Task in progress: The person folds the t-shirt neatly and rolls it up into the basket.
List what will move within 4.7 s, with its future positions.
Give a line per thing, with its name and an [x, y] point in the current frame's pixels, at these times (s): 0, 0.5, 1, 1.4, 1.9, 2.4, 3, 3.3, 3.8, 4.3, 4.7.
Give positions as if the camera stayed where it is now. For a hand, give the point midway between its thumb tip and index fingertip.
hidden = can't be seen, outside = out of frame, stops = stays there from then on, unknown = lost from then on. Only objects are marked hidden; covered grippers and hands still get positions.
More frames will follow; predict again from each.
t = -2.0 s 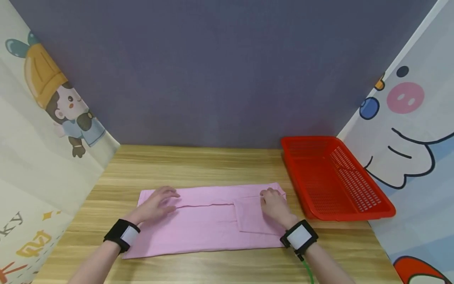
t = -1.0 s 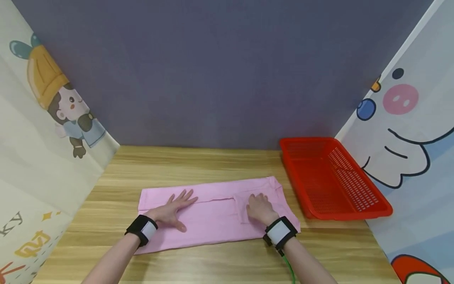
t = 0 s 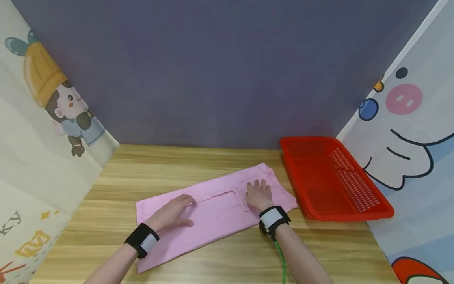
pink t-shirt: [216, 213] [216, 214] [218, 215] [219, 212] [220, 210] [222, 210] [229, 209] stops
left hand: [194, 218] [195, 225] [200, 230] [200, 231] [202, 229] [209, 229] [221, 232] [225, 234] [233, 234] [239, 232] unknown
right hand: [250, 192] [248, 188] [245, 185] [242, 185] [239, 180] [236, 176] [234, 173] [234, 173] [227, 173] stops

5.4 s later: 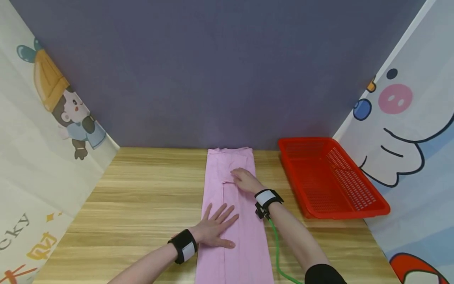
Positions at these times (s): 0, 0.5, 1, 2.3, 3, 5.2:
right hand: [234, 177] [239, 187] [246, 207] [255, 255] [253, 276] outside

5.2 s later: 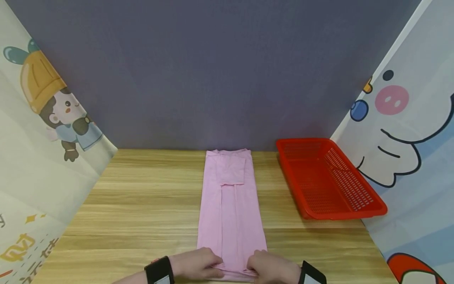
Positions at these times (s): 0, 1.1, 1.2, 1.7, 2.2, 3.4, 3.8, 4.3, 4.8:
left hand: [221, 280] [221, 263] [223, 267] [218, 276] [215, 271] [216, 266] [217, 269] [218, 272] [218, 266]
right hand: outside [257, 274] [255, 274] [256, 274] [249, 277] [244, 274] [246, 273] [246, 273] [249, 268]

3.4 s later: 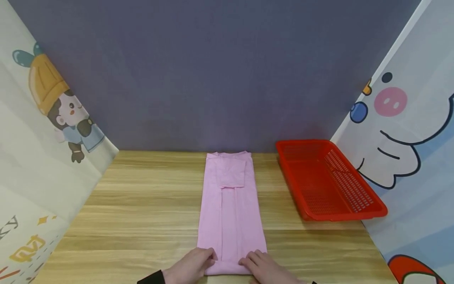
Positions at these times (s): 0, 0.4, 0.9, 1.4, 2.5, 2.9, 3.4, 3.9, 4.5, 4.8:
left hand: [217, 266] [217, 269] [218, 272] [218, 266] [219, 265] [219, 260] [217, 264] [217, 261] [217, 253] [218, 257]
right hand: [244, 274] [245, 274] [246, 274] [249, 268] [248, 262] [251, 263] [251, 259] stops

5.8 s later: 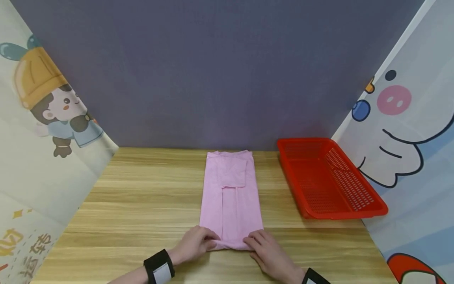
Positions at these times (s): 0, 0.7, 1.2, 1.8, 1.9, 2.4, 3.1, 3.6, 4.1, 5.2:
left hand: [220, 246] [221, 250] [219, 247] [219, 241] [219, 241] [220, 250] [220, 246] [220, 246] [218, 246] [218, 237]
right hand: [249, 250] [249, 247] [248, 245] [252, 247] [252, 249] [250, 244] [249, 247] [247, 246] [248, 240] [247, 241]

